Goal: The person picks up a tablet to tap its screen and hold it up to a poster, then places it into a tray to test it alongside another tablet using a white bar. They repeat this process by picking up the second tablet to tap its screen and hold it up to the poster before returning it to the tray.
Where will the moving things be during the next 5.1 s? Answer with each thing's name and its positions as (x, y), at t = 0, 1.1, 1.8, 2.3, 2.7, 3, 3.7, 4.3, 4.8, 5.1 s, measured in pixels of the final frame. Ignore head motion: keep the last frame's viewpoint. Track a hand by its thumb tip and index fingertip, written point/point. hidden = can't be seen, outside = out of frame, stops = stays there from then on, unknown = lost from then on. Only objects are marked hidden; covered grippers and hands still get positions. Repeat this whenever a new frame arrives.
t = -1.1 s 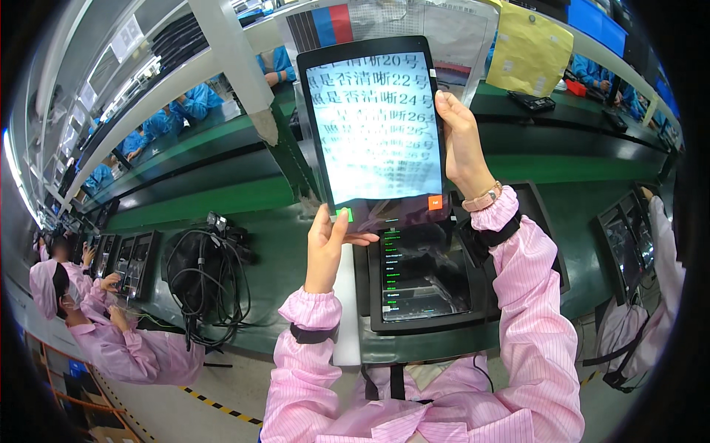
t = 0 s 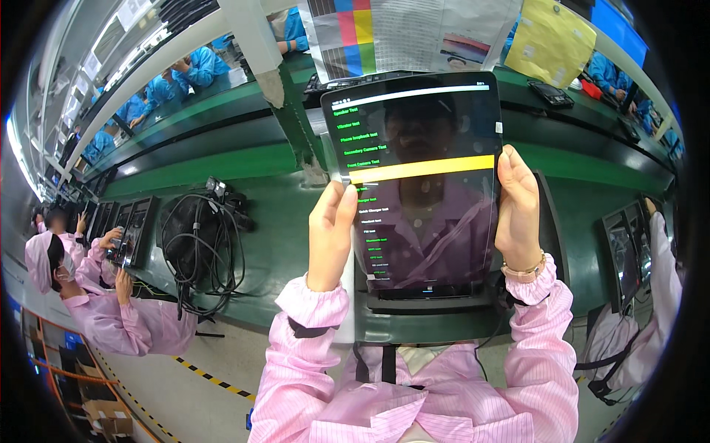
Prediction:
black tablet: (419, 186) (407, 201) (385, 207) (389, 191) (386, 188) (388, 186) (395, 195) (459, 260) (509, 247) (521, 244)
left hand: (354, 192)/(362, 187) (370, 324)/(313, 261) (356, 336)/(297, 281) (354, 319)/(304, 258) (354, 306)/(308, 247) (353, 301)/(306, 243) (333, 290)/(319, 239) (410, 284)/(402, 252) (491, 249)/(479, 231) (472, 277)/(473, 250)
right hand: (503, 154)/(492, 159) (541, 201)/(525, 201) (537, 211)/(519, 208) (519, 178)/(499, 175) (501, 161)/(474, 149) (501, 160)/(478, 143) (506, 167)/(486, 170) (569, 175)/(549, 173) (570, 274)/(548, 263) (580, 256)/(563, 246)

